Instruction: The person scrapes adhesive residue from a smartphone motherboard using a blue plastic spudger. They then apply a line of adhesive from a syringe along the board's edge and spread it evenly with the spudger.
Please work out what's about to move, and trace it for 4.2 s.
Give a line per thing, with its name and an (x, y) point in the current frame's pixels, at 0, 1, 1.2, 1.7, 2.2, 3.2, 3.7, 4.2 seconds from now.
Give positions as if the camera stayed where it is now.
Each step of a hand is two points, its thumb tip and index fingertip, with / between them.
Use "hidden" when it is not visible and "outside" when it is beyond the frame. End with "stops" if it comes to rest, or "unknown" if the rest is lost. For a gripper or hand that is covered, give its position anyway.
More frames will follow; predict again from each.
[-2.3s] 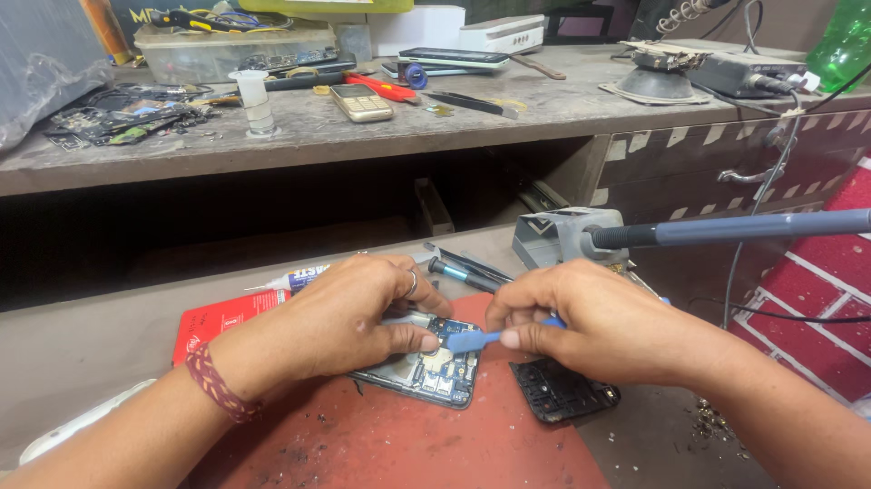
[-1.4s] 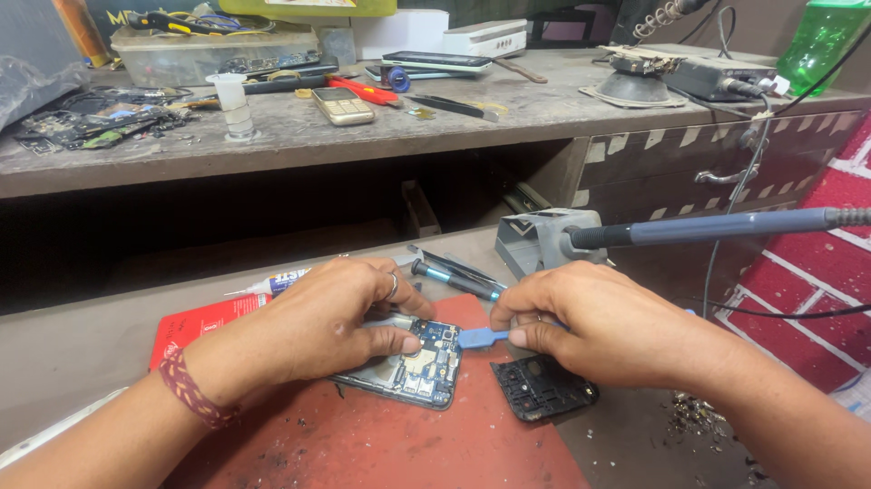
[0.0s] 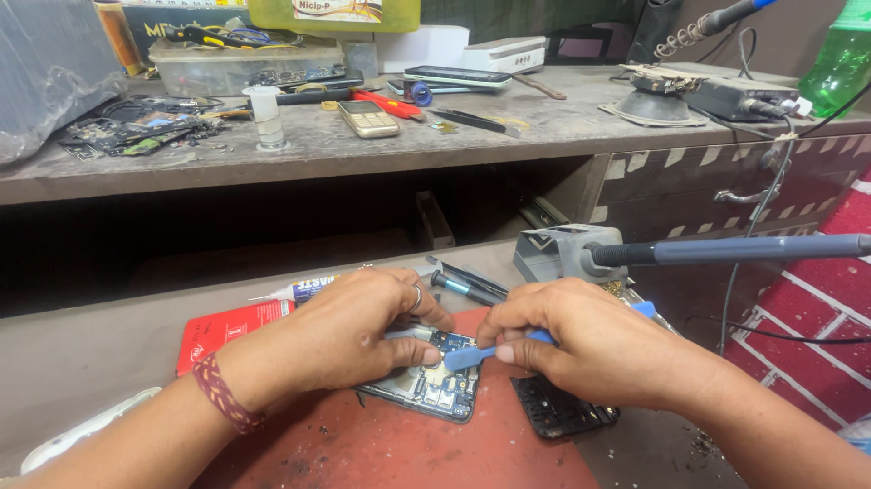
blue plastic spudger: (540, 337) (543, 341) (538, 334) (533, 349) (520, 346) (515, 355) (515, 348) (519, 348)
left hand: (434, 368)/(454, 328) (429, 361)/(453, 327) (435, 346)/(452, 328) (432, 364)/(454, 326) stops
right hand: (492, 351)/(484, 345) (485, 351)/(475, 345) (497, 345)/(484, 330) (478, 372)/(464, 363) (480, 368)/(462, 350) (468, 383)/(446, 363) (474, 374)/(453, 355) (477, 377)/(453, 357)

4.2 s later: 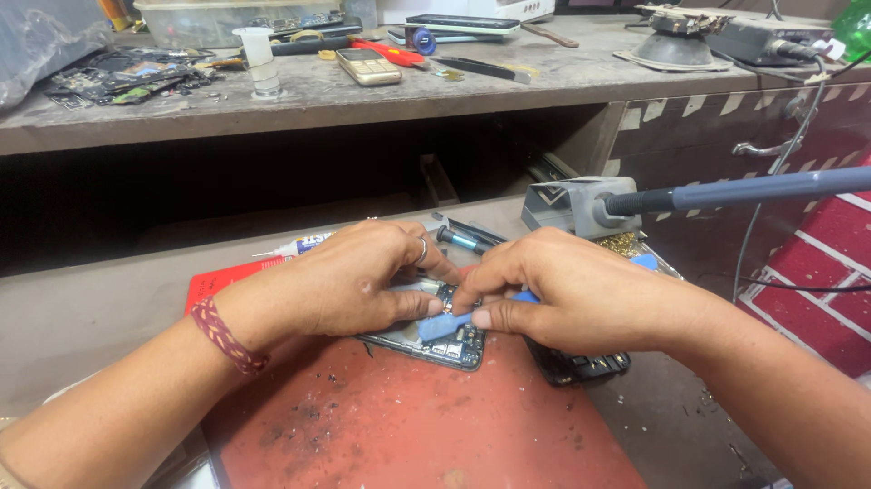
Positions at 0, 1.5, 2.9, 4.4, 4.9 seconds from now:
blue plastic spudger: (525, 297) (517, 300) (523, 304) (543, 292) (559, 290)
right hand: (482, 327)/(458, 309) (482, 332)/(463, 319) (473, 347)/(451, 336) (504, 335)/(481, 330) (527, 329)/(504, 323)

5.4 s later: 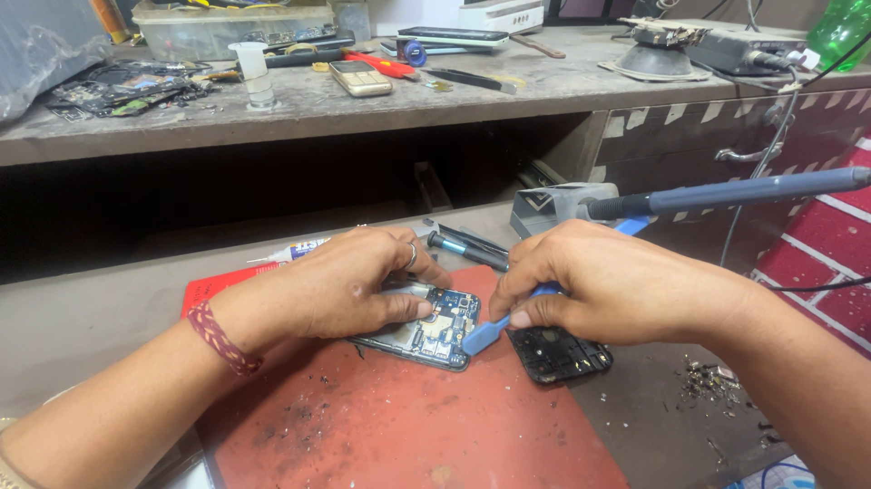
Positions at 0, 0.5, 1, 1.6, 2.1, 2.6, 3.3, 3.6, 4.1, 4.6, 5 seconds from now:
right hand: (520, 328)/(499, 322) (517, 322)/(498, 314) (493, 333)/(476, 324) (496, 339)/(476, 327) (498, 340)/(482, 326) (497, 330)/(485, 317) (500, 337)/(485, 322) (496, 337)/(483, 325) (501, 326)/(492, 313) (497, 330)/(476, 309) (494, 333)/(475, 316)

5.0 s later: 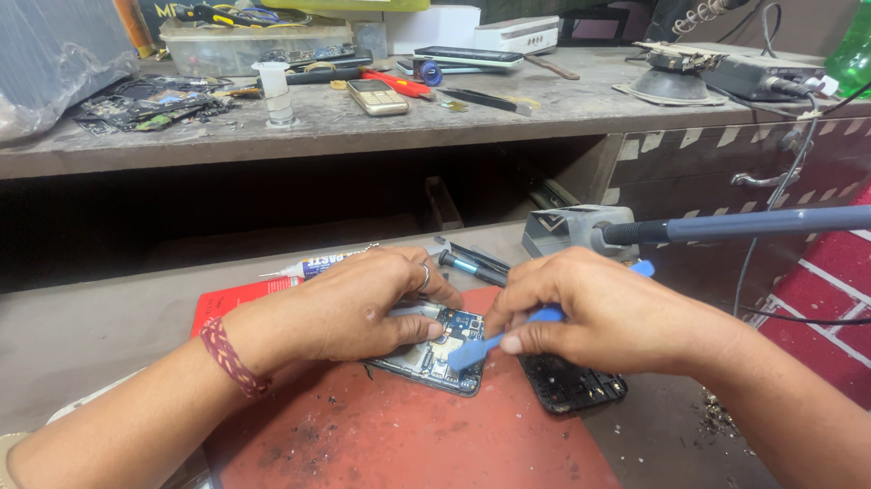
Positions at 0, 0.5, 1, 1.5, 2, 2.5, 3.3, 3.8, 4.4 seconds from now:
blue plastic spudger: (547, 315) (553, 313) (553, 309) (557, 303) (569, 281) (560, 291) (524, 303) (516, 315) (535, 322)
opened smartphone with exposed motherboard: (408, 349) (410, 349) (410, 348) (411, 347) (412, 344) (406, 330) (389, 328) (389, 330) (400, 330)
left hand: (434, 341)/(461, 305) (435, 338)/(455, 306) (435, 338)/(460, 303) (436, 338)/(458, 305) (436, 334)/(468, 306) (430, 302)/(456, 267) (355, 363)/(406, 283) (358, 372)/(420, 290) (361, 368)/(417, 292)
right hand: (506, 356)/(487, 338) (505, 357)/(489, 339) (512, 347)/(500, 327) (518, 336)/(500, 314) (523, 302)/(513, 280) (519, 314)/(504, 301) (482, 338)/(466, 328) (483, 362)/(461, 348) (494, 373)/(483, 370)

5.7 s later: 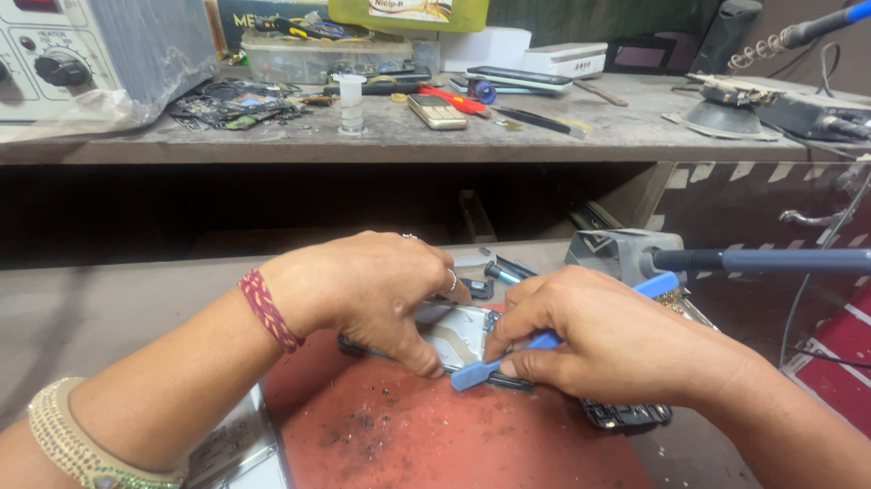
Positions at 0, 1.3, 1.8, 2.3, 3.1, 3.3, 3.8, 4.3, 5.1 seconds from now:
blue plastic spudger: (550, 340) (579, 337) (521, 337) (540, 336) (558, 337) (522, 337) (535, 319) (557, 334) (488, 344)
opened smartphone with exposed motherboard: (446, 341) (459, 342) (453, 338) (456, 339) (459, 341) (455, 337) (459, 339) (485, 341) (482, 348)
left hand: (426, 381)/(451, 309) (422, 372)/(448, 304) (428, 367)/(447, 307) (404, 358)/(431, 299) (418, 353)/(431, 304) (401, 366)/(431, 301) (395, 378)/(425, 308) (436, 371)/(449, 301) (387, 358)/(430, 309)
right hand: (514, 379)/(496, 363) (540, 377)/(522, 368) (492, 377)/(468, 359) (500, 373)/(482, 359) (520, 378)/(508, 364) (498, 374)/(481, 363) (502, 359)/(487, 344) (523, 381)/(507, 366) (454, 380)/(439, 368)

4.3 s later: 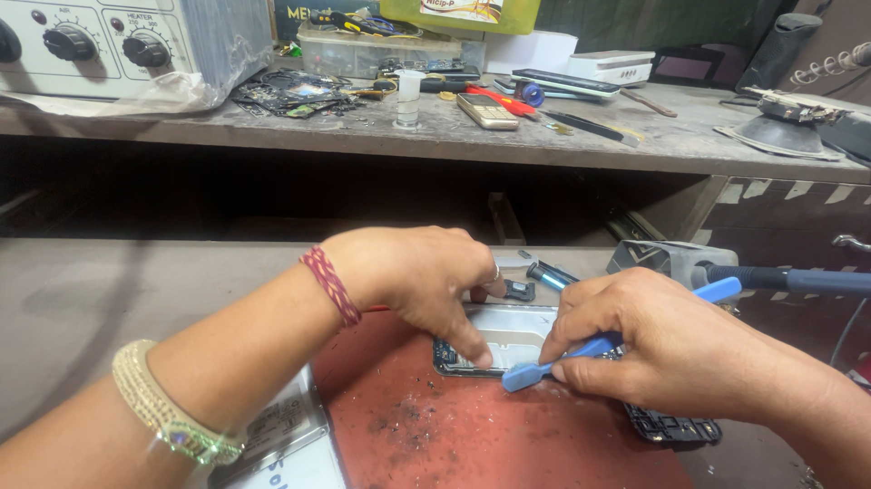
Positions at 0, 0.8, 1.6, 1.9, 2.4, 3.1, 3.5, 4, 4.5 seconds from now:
blue plastic spudger: (604, 342) (533, 347) (532, 350) (518, 343) (524, 343) (518, 341) (515, 335) stops
left hand: (480, 369)/(492, 301) (429, 352)/(470, 307) (429, 356)/(474, 305) (429, 354)/(464, 310) (431, 354)/(472, 304) (430, 351)/(466, 308) (427, 350)/(462, 307) (424, 352)/(464, 310) (430, 352)/(472, 311)
right hand: (567, 387)/(549, 370) (498, 379)/(482, 366) (498, 383)/(483, 367) (482, 376)/(468, 360) (495, 377)/(477, 362) (485, 371)/(474, 361) (476, 364)/(466, 353) (478, 359)/(468, 350) (484, 357)/(475, 350)

